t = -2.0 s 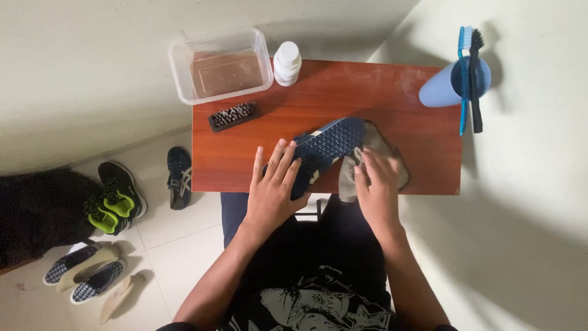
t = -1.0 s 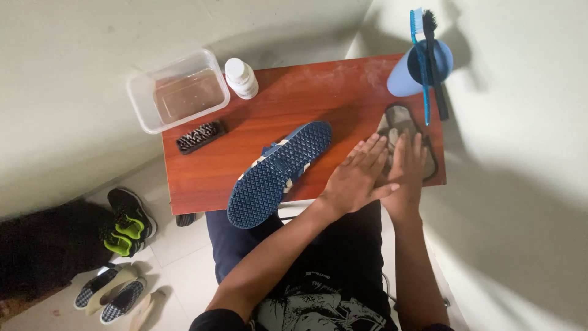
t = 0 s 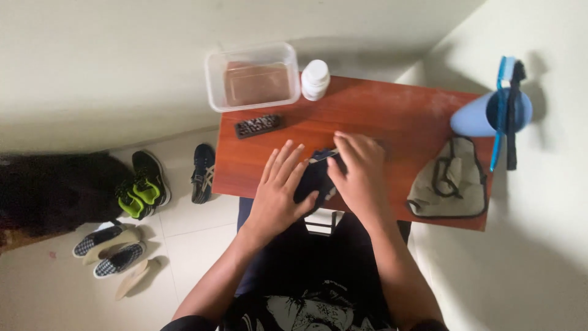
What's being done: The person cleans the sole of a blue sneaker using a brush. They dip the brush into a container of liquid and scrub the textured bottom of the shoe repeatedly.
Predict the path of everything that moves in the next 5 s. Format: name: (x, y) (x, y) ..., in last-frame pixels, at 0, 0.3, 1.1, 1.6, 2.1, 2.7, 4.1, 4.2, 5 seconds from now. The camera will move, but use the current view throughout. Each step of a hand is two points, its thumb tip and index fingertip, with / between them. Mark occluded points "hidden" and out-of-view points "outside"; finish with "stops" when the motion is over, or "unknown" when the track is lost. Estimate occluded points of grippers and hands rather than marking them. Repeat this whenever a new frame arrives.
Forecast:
blue sneaker with textured sole: (323, 173) (338, 170) (338, 164) (348, 155) (353, 164) (356, 171) (351, 174) stops
brown shoe brush: (259, 125) (259, 125) (278, 123) (368, 163) (371, 168) (361, 166) (344, 146) (335, 137) (253, 75)
left hand: (318, 192)/(309, 160) (314, 223)/(305, 173) (310, 202)/(307, 164) (326, 194)/(320, 161) (335, 198)/(325, 169) (342, 204)/(332, 179) (329, 193)/(324, 175) (320, 184)/(315, 167) (236, 101)/(233, 84)
right hand: (328, 157)/(332, 137) (282, 134)/(281, 109) (289, 136)/(292, 113) (413, 157)/(408, 126) (360, 176)/(385, 147) (356, 175)/(373, 155) (342, 161)/(358, 137) (334, 151)/(347, 124) (276, 75)/(271, 77)

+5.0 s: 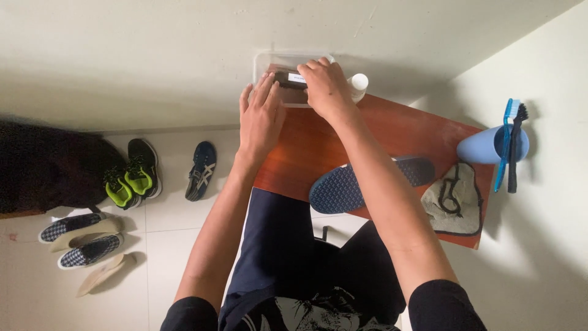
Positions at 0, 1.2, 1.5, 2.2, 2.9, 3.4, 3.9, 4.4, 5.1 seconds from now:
brown shoe brush: (294, 80) (317, 43) (319, 42) (352, 73) (384, 169) (375, 171) (371, 171) (371, 183) (376, 168)
left hand: (276, 101)/(277, 85) (300, 69)/(305, 50) (280, 90)/(298, 82) (299, 100)/(307, 75) (353, 203)/(356, 189) (355, 213)/(357, 193) stops
right hand: (312, 85)/(309, 85) (314, 65)/(316, 61) (316, 66)/(323, 61) (350, 96)/(360, 72) (375, 178)/(395, 168) (367, 180)/(384, 169) (364, 181)/(380, 169) (361, 191)/(380, 178) (369, 178)/(385, 167)

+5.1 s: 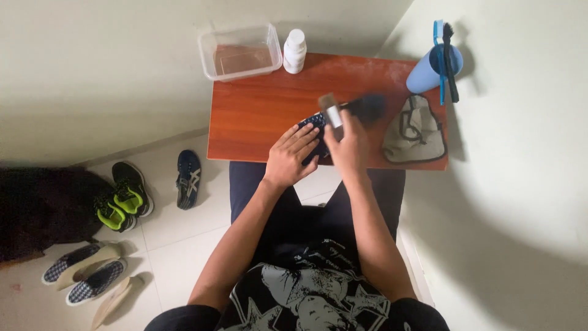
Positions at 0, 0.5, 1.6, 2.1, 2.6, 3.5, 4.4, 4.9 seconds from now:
brown shoe brush: (332, 115) (334, 114) (348, 130) (337, 133) (336, 142) (339, 129) (325, 116) (344, 126)
right hand: (327, 125)/(340, 112) (331, 122)/(339, 112) (340, 142)/(358, 127) (332, 143)/(347, 135) (331, 153)/(345, 140) (333, 140)/(350, 128) (321, 130)/(336, 117) (336, 136)/(354, 124)

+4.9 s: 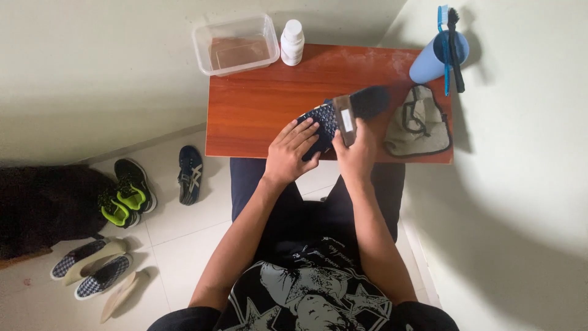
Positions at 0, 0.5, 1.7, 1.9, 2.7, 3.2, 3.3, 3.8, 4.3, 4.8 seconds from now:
brown shoe brush: (345, 120) (334, 131) (330, 136) (338, 132) (340, 128) (343, 124) (330, 131) (340, 125) (330, 135) (338, 129)
right hand: (337, 130)/(356, 118) (328, 143)/(345, 128) (326, 147)/(339, 133) (332, 144)/(346, 132) (332, 139)/(347, 127) (334, 137)/(349, 127) (326, 143)/(339, 131) (333, 137)/(348, 127) (326, 145)/(337, 134) (331, 139)/(344, 130)

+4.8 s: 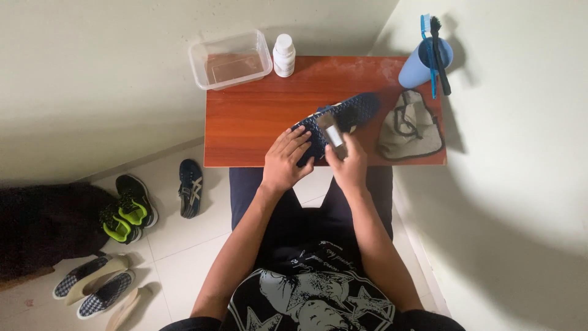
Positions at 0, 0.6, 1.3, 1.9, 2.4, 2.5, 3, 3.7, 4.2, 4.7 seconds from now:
brown shoe brush: (333, 135) (327, 138) (323, 137) (327, 120) (328, 114) (337, 110) (334, 116) (326, 128) (322, 135) (336, 130)
right hand: (326, 146)/(338, 136) (323, 149)/(333, 137) (320, 147)/(331, 137) (324, 131)/(336, 124) (327, 126)/(340, 117) (332, 122)/(346, 112) (329, 128)/(342, 119) (323, 139)/(333, 132) (316, 147)/(328, 134) (330, 142)/(342, 131)

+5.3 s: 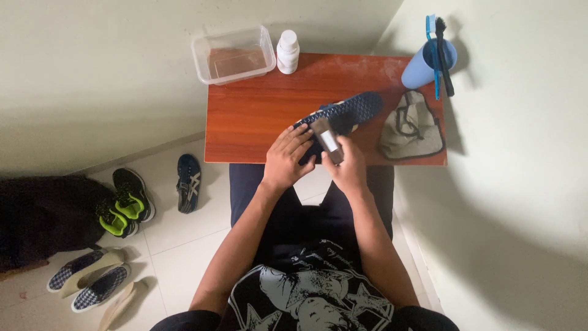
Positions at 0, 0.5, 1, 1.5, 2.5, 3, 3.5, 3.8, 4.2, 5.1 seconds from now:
brown shoe brush: (327, 140) (338, 135) (336, 133) (325, 127) (329, 109) (328, 131) (324, 139) stops
right hand: (323, 152)/(336, 137) (331, 146)/(346, 136) (328, 145)/(345, 134) (320, 139)/(335, 125) (325, 123)/(338, 113) (324, 143)/(338, 132) (320, 150)/(334, 138) stops

